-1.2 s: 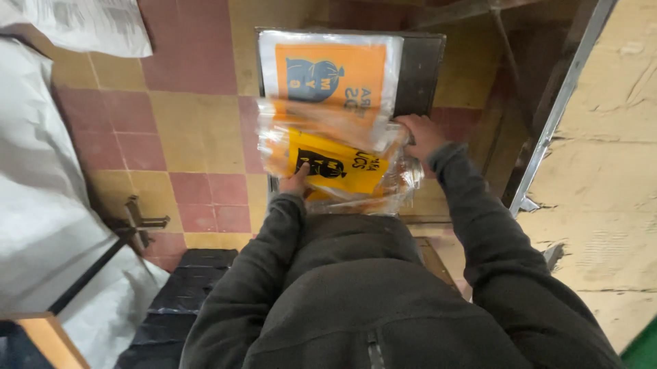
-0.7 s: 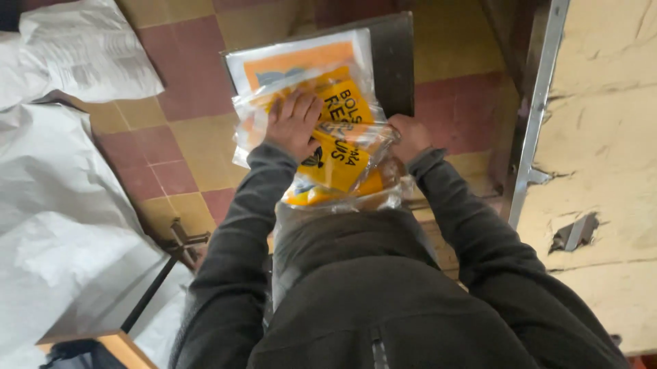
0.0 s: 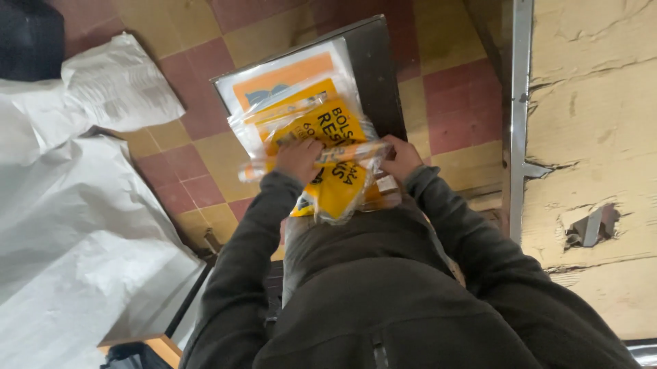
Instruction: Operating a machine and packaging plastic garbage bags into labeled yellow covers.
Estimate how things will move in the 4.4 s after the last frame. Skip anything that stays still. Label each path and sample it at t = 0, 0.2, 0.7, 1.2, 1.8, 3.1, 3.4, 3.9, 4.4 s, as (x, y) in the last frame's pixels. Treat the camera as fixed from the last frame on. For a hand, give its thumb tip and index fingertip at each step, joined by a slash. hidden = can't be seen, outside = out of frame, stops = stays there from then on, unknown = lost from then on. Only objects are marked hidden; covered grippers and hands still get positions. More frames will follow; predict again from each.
stack of yellow printed plastic covers: (313, 138) (314, 138) (310, 143) (297, 146) (304, 146) (292, 124) (292, 128) (309, 126) (314, 123)
left hand: (320, 168)/(320, 149) (314, 178)/(317, 163) (301, 192)/(307, 177) (304, 179)/(302, 174) (300, 182)/(299, 180) (264, 162)/(240, 152) (277, 165)/(266, 157) (260, 154)/(233, 148) (298, 167)/(280, 151)
right hand: (379, 162)/(378, 143) (376, 170)/(378, 151) (381, 126)/(369, 94) (332, 105)/(327, 99) (337, 175)/(334, 167) (331, 149)/(341, 128) (275, 156)/(281, 141) (322, 130)/(321, 127) (322, 133)/(318, 126)

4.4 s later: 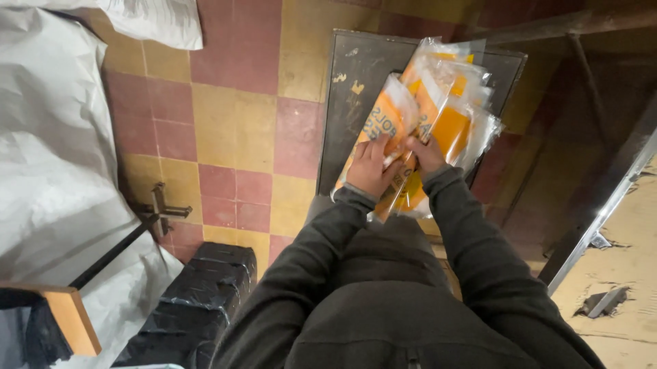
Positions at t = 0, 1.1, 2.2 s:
stack of yellow printed plastic covers: (423, 125) (402, 129) (399, 137)
left hand: (397, 161)/(390, 138) (316, 105)/(317, 105) (341, 115)/(353, 110)
right hand: (410, 138)/(407, 129) (409, 138)/(407, 130) (383, 146)/(382, 128)

